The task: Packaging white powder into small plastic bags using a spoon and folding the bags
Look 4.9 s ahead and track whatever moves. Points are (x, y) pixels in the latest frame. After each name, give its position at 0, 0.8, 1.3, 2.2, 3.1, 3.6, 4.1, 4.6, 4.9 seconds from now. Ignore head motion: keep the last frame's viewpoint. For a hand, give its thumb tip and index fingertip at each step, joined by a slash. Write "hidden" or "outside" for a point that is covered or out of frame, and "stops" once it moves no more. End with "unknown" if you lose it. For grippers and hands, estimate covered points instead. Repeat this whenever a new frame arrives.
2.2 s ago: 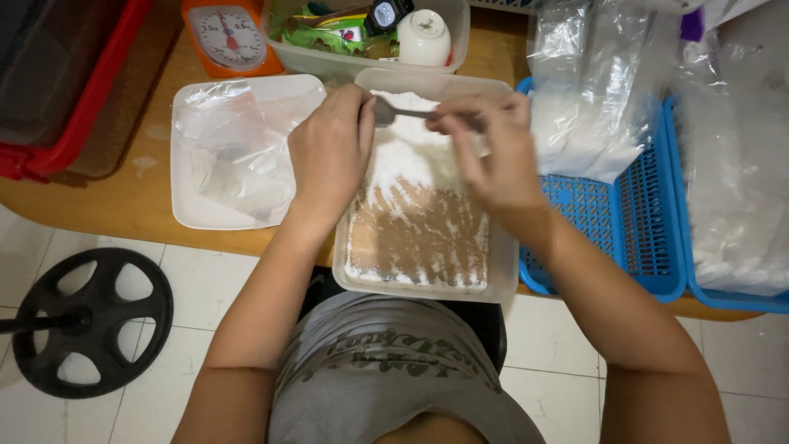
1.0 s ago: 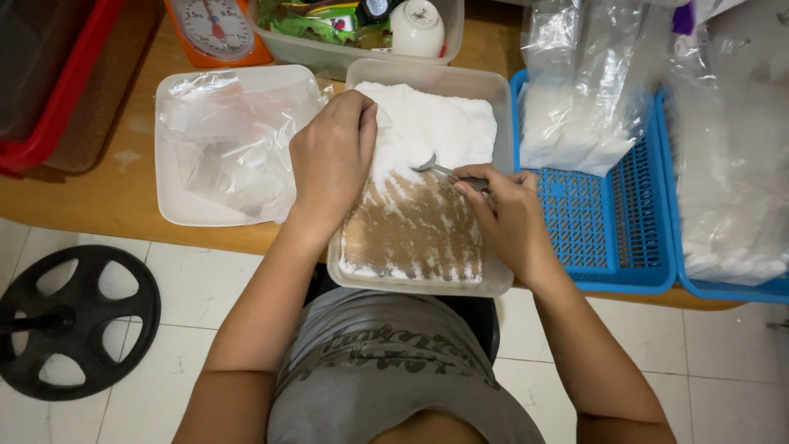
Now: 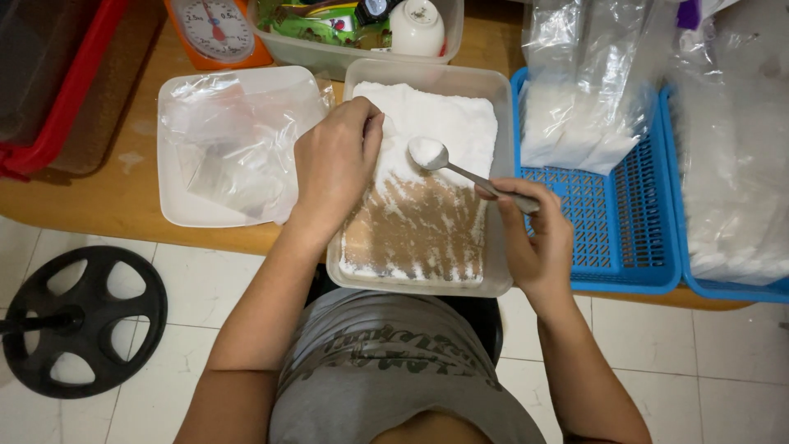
metal spoon: (470, 176) (439, 168) (384, 148) (458, 221) (446, 176) (455, 177) (440, 168) (382, 149) (459, 164)
left hand: (377, 116)/(374, 125) (384, 128)/(382, 134) (362, 115)/(359, 119) (376, 117)/(373, 124) (375, 119)/(372, 125) (376, 121)/(373, 125) (381, 127)/(378, 132) (356, 111)/(354, 116) (367, 112)/(364, 119)
right hand: (502, 198)/(496, 187) (470, 195)/(466, 180) (399, 172)/(393, 158) (472, 241)/(469, 229) (470, 211)/(462, 190) (497, 209)/(487, 193) (474, 194)/(466, 180) (399, 183)/(394, 169) (478, 197)/(481, 175)

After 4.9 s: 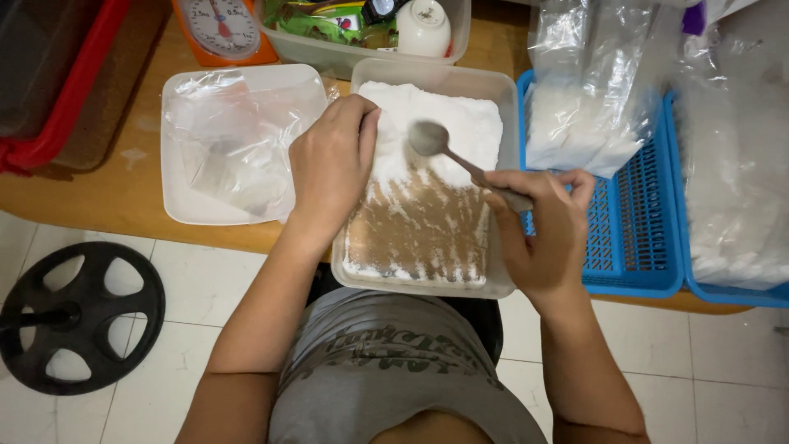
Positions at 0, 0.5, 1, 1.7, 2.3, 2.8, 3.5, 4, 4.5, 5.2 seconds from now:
metal spoon: (467, 165) (454, 224) (416, 170) (463, 182) (449, 175) (399, 157) (462, 184) (424, 224) (406, 173) (460, 176)
left hand: (376, 111)/(372, 118) (380, 117)/(375, 125) (376, 115)/(373, 122) (380, 119)/(375, 126) (387, 127)/(384, 131) (377, 126)/(376, 128) (376, 113)/(372, 121) stops
right hand: (486, 198)/(489, 176) (463, 244)/(459, 231) (431, 193)/(420, 177) (501, 215)/(492, 202) (486, 206)/(477, 188) (413, 178)/(405, 165) (484, 204)/(482, 192) (434, 251)/(427, 228) (417, 190)/(408, 176) (495, 218)/(488, 195)

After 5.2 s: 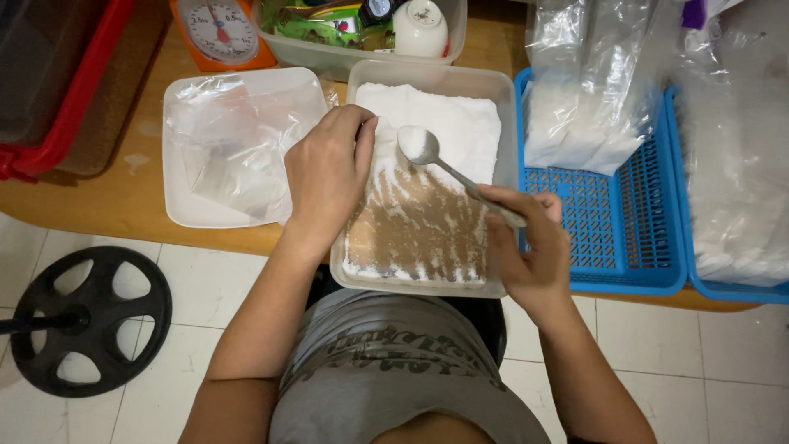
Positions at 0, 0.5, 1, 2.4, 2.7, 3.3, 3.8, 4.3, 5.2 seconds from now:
metal spoon: (456, 175) (451, 171) (431, 168) (429, 187) (411, 170) (454, 171) (451, 178) (431, 170) (444, 205)
left hand: (374, 120)/(371, 125) (377, 124)/(374, 130) (385, 133)/(381, 137) (373, 120)/(370, 130) (373, 121)/(370, 129) (373, 121)/(371, 129) (378, 126)/(374, 131) (381, 132)/(378, 137) (365, 112)/(362, 121)
right hand: (492, 217)/(484, 194) (494, 206)/(486, 186) (460, 195)/(453, 175) (448, 212)/(436, 192) (425, 188)/(414, 174) (482, 213)/(472, 189) (498, 212)/(485, 193) (462, 199)/(453, 182) (464, 222)/(459, 204)

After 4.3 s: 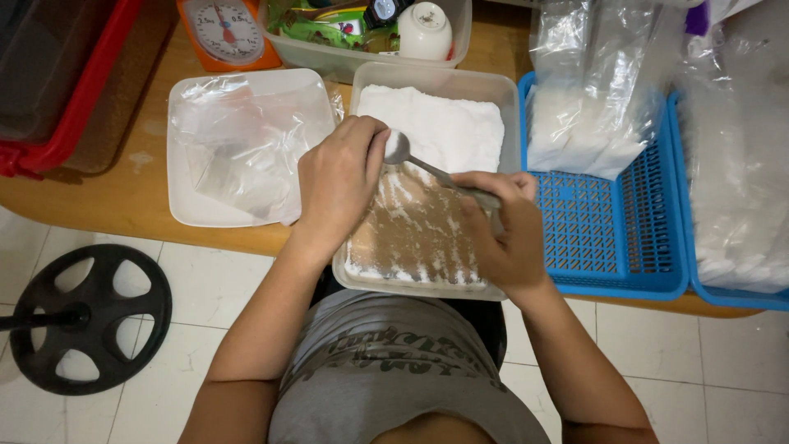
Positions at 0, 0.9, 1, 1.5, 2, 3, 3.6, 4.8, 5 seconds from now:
metal spoon: (435, 171) (447, 207) (438, 217) (401, 206) (398, 173) (461, 171) (435, 170) (480, 126) (479, 131)
narrow clear plastic bag with white powder: (338, 105) (335, 101) (335, 101) (333, 99) (334, 99) (336, 103) (336, 106) (322, 94) (323, 99)
left hand: (387, 133)/(383, 138) (371, 114)/(367, 123) (370, 116)/(367, 125) (368, 117)/(365, 126) (370, 119)/(368, 128) (380, 125)/(377, 131) (388, 136)/(385, 140) (276, 1)/(265, 26) outside/(283, 23)
right hand: (466, 201)/(457, 184) (468, 224)/(463, 206) (460, 240)/(449, 222) (422, 228)/(407, 212) (414, 195)/(403, 175) (508, 200)/(500, 182) (466, 196)/(458, 177) (528, 142)/(499, 129) (504, 146)/(502, 104)

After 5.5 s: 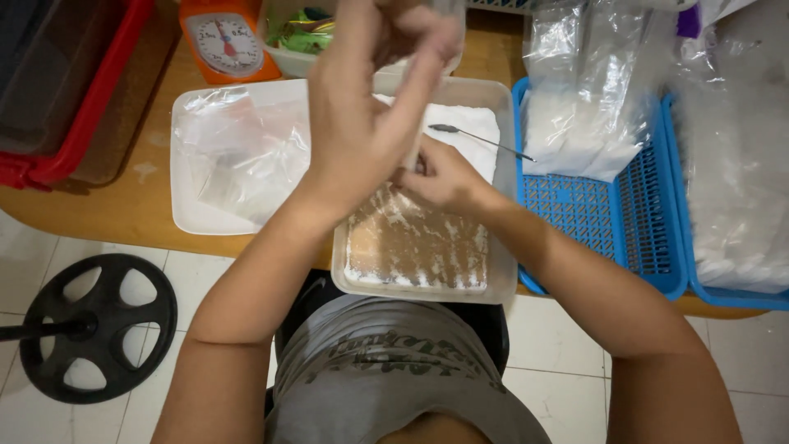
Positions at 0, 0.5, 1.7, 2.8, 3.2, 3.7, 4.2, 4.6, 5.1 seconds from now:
narrow clear plastic bag with white powder: (414, 138) (432, 112) (446, 156) (449, 164) (449, 167) (451, 158) (400, 141) (389, 135) (391, 116)
left hand: (442, 35)/(428, 31) (444, 178)/(449, 133) (431, 192)/(439, 191) (430, 198)/(438, 198) (432, 203)/(438, 205) (435, 193)/(438, 194) (378, 164)/(348, 154) (358, 154)/(353, 131) (355, 125)/(346, 106)
right hand: (389, 172)/(397, 161) (399, 192)/(393, 193) (515, 115)/(529, 99) (534, 134)/(557, 129) (530, 127)/(558, 139) (557, 79)/(564, 85) (434, 149)/(435, 132) (427, 138)/(435, 136) (448, 121)/(455, 124)

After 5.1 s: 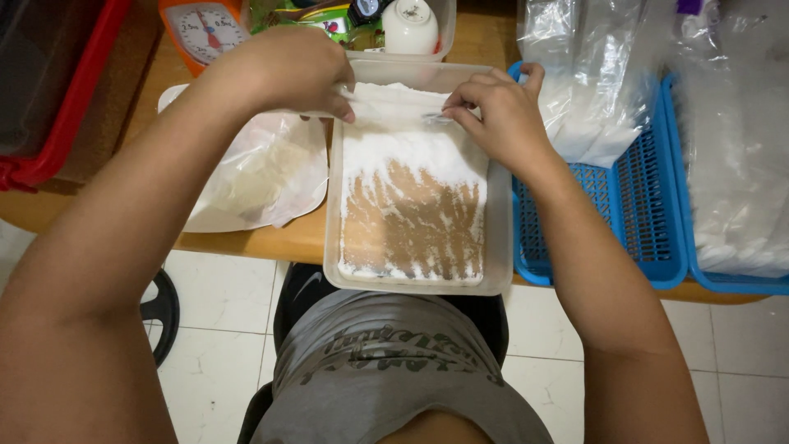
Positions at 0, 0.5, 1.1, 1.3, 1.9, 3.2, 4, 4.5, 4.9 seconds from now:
left hand: (349, 118)/(339, 98) (348, 108)/(329, 102) (352, 105)/(331, 95) (350, 104)/(324, 101) (350, 105)/(322, 102) (347, 102)/(324, 103) stops

